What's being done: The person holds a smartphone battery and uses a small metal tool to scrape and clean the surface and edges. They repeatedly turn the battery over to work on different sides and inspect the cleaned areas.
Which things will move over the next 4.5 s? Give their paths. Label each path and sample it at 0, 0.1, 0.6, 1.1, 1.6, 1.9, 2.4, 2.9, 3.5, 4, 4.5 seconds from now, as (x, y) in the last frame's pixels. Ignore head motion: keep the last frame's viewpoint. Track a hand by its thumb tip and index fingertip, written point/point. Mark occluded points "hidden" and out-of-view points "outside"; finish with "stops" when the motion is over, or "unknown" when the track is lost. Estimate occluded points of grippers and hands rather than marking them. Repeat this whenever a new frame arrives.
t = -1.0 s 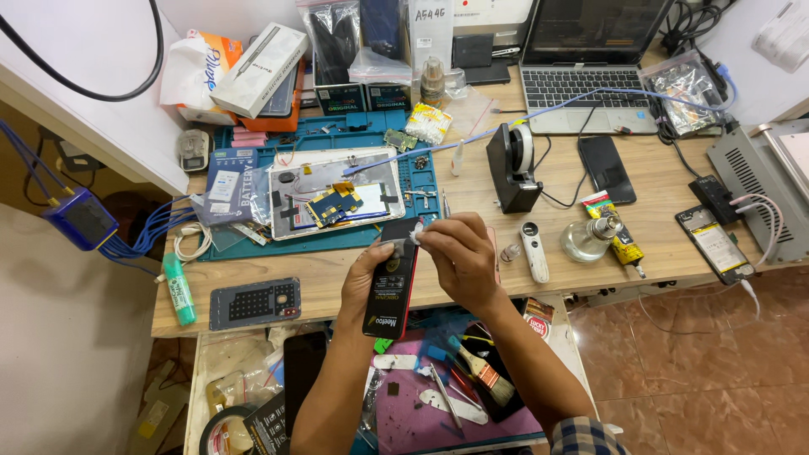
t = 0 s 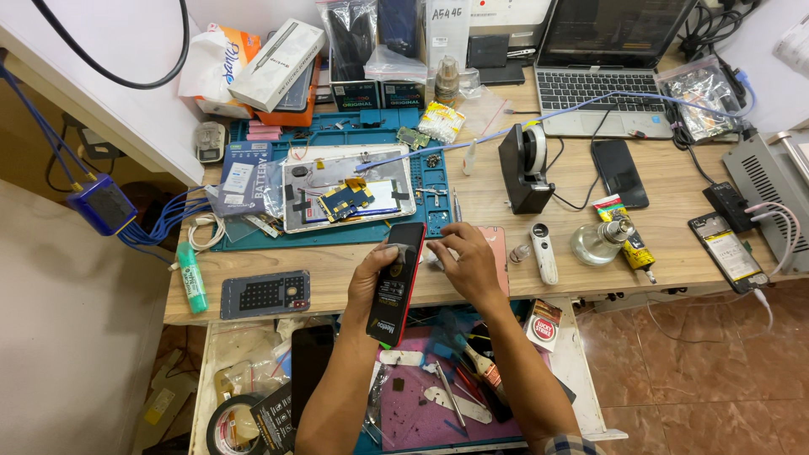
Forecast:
black smartphone with red frame and printed screen film: (396, 284) (400, 287) (419, 278) (417, 280) (419, 283) (420, 283) (413, 288) (408, 286) (404, 282) (415, 297) (423, 305)
left hand: (397, 254)/(398, 242) (401, 255)/(403, 242) (419, 255)/(413, 236) (417, 255)/(409, 236) (421, 259)/(413, 237) (419, 259)/(411, 238) (410, 262)/(411, 246) (406, 263)/(410, 248) (402, 261)/(404, 245) (410, 271)/(411, 255) (425, 287)/(420, 266)
right hand: (432, 241)/(435, 248) (441, 234)/(433, 240) (442, 263)/(434, 242) (428, 270)/(424, 244) (428, 265)/(428, 247) (430, 267)/(431, 249) (436, 277)/(430, 249) (446, 277)/(435, 261) (447, 273)/(449, 270) (463, 261)/(445, 259) (461, 265)/(452, 260)

